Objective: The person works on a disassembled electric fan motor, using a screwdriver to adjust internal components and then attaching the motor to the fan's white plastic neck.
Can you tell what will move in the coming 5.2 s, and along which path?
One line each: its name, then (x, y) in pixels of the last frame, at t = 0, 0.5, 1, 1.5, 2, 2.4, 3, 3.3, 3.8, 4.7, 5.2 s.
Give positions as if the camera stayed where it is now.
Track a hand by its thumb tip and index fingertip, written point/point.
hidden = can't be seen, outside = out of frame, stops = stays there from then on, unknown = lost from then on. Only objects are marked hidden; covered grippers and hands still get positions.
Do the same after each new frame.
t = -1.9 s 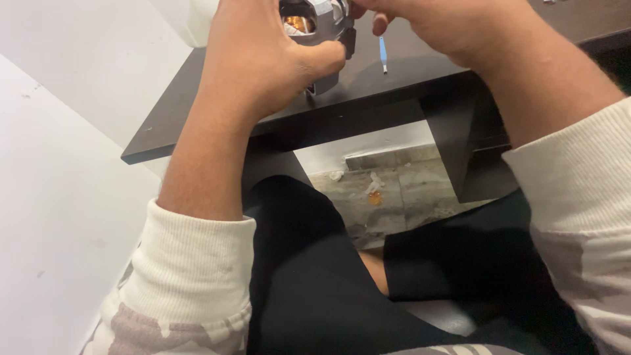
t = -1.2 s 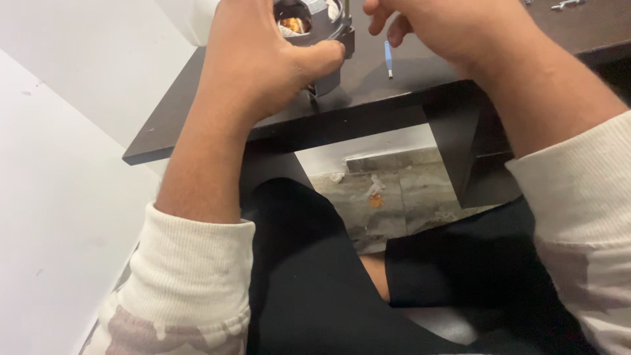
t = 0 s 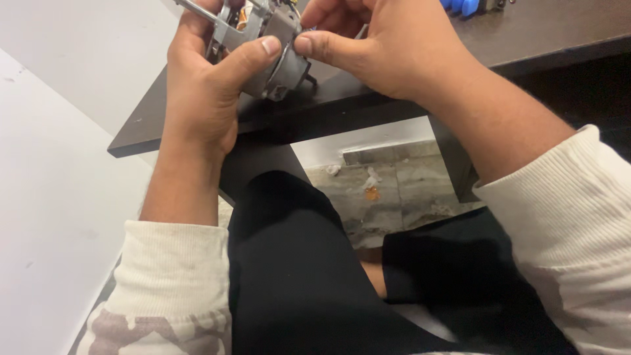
grey metal fan motor: (259, 47) (255, 50) (244, 42) (233, 55) (236, 51) (243, 51) (237, 50) (234, 55) (237, 54) (249, 53) (264, 53)
long metal bolt: hidden (248, 10) (224, 15) (214, 16) (202, 17) (191, 19) (165, 28) hidden hidden hidden hidden
left hand: (267, 48)/outside (267, 46)/outside (257, 39)/(213, 12) (184, 40)/(207, 15) (198, 32)/(222, 14) (217, 27)/(223, 11) (179, 35)/(222, 15) (183, 37)/(217, 18) (223, 35)/(221, 11) (276, 42)/(250, 17) (290, 60)/(255, 42)
right hand: (299, 44)/(311, 26) (290, 52)/(303, 29) (245, 105)/outside (211, 93)/(241, 46) (224, 87)/(261, 45) (234, 94)/(268, 30) (234, 95)/(265, 35) (238, 102)/(270, 43) (240, 100)/(267, 33) (249, 108)/(268, 58) unknown

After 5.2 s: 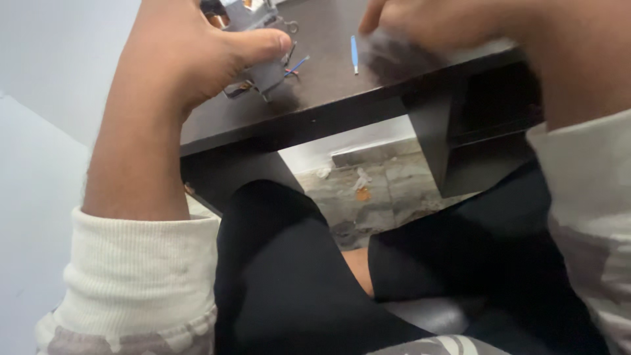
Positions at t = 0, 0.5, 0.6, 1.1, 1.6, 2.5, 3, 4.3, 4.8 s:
grey metal fan motor: (251, 41) (255, 27) (267, 49) (237, 45) (223, 33) (237, 36) (237, 36) (229, 37) (230, 36)
small blue screwdriver: (354, 54) (359, 41) (358, 67) (329, 85) outside outside outside outside outside
left hand: (281, 48)/(241, 29) (291, 57)/outside (286, 68)/outside (249, 110)/outside (247, 99)/outside (264, 82)/outside (265, 80)/outside (262, 85)/outside (261, 83)/outside

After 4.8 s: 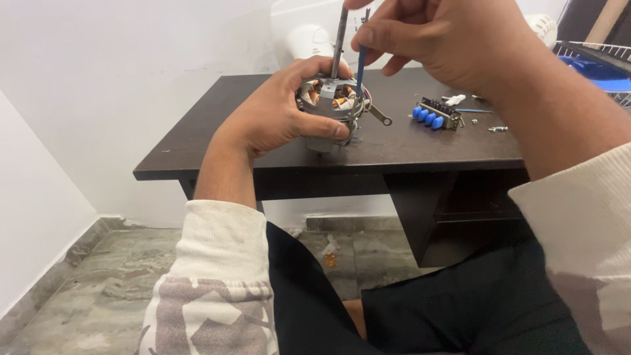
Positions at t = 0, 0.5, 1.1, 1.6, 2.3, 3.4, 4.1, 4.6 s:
grey metal fan motor: (328, 110) (327, 110) (328, 108) (340, 116) (352, 124) (356, 120) (352, 114) (353, 115)
small blue screwdriver: (363, 52) (357, 51) (368, 52) (396, 96) (397, 134) hidden (404, 141) (404, 141)
left hand: (344, 144)/(344, 81) (343, 144)/(346, 80) (343, 140)/(345, 76) (352, 149)/(359, 85) (357, 163)/(373, 98) (361, 156)/(374, 86) (364, 145)/(364, 74) (371, 139)/(353, 60)
right hand: (363, 29)/(360, 17) (366, 18)/(347, 6) (370, 17)/(365, 15) (412, 96)/(406, 84) (411, 135)/(403, 129) (398, 143)/(392, 137) (396, 113)/(393, 112) (396, 105)/(396, 117)

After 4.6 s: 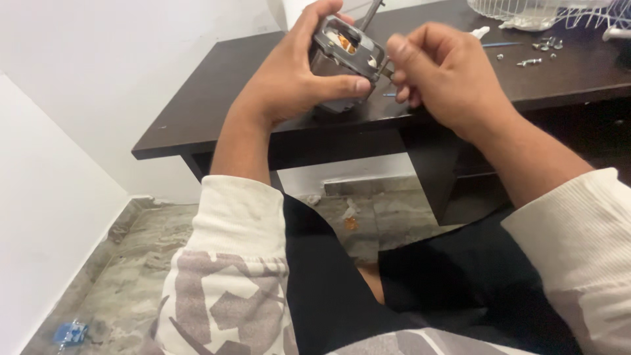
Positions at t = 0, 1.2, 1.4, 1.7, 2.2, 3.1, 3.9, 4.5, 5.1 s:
left hand: (365, 93)/(339, 1) (342, 52)/(342, 23) (338, 50)/(340, 20) (345, 48)/(332, 14) (337, 54)/(306, 21) (327, 72)/(302, 42) (338, 80)/(299, 44) (348, 101)/(299, 46) (350, 106)/(299, 47)
right hand: (390, 50)/(392, 64) (387, 50)/(381, 53) (385, 58)/(378, 60) (382, 41)/(393, 76) (381, 50)/(383, 65) (388, 33)/(383, 58) (386, 34)/(385, 65) (378, 50)/(374, 55) (380, 46)/(382, 54)

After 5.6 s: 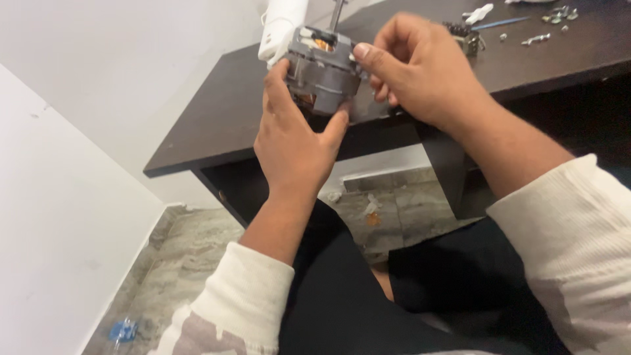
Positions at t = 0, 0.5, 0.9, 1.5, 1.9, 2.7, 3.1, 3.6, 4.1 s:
right hand: (362, 52)/(375, 63) (374, 43)/(368, 49) (365, 55)/(362, 58) (363, 37)/(358, 52) (361, 44)/(363, 55) (360, 48)/(356, 52) (359, 42)/(358, 50) (359, 45)/(359, 49) (363, 47)/(358, 44)

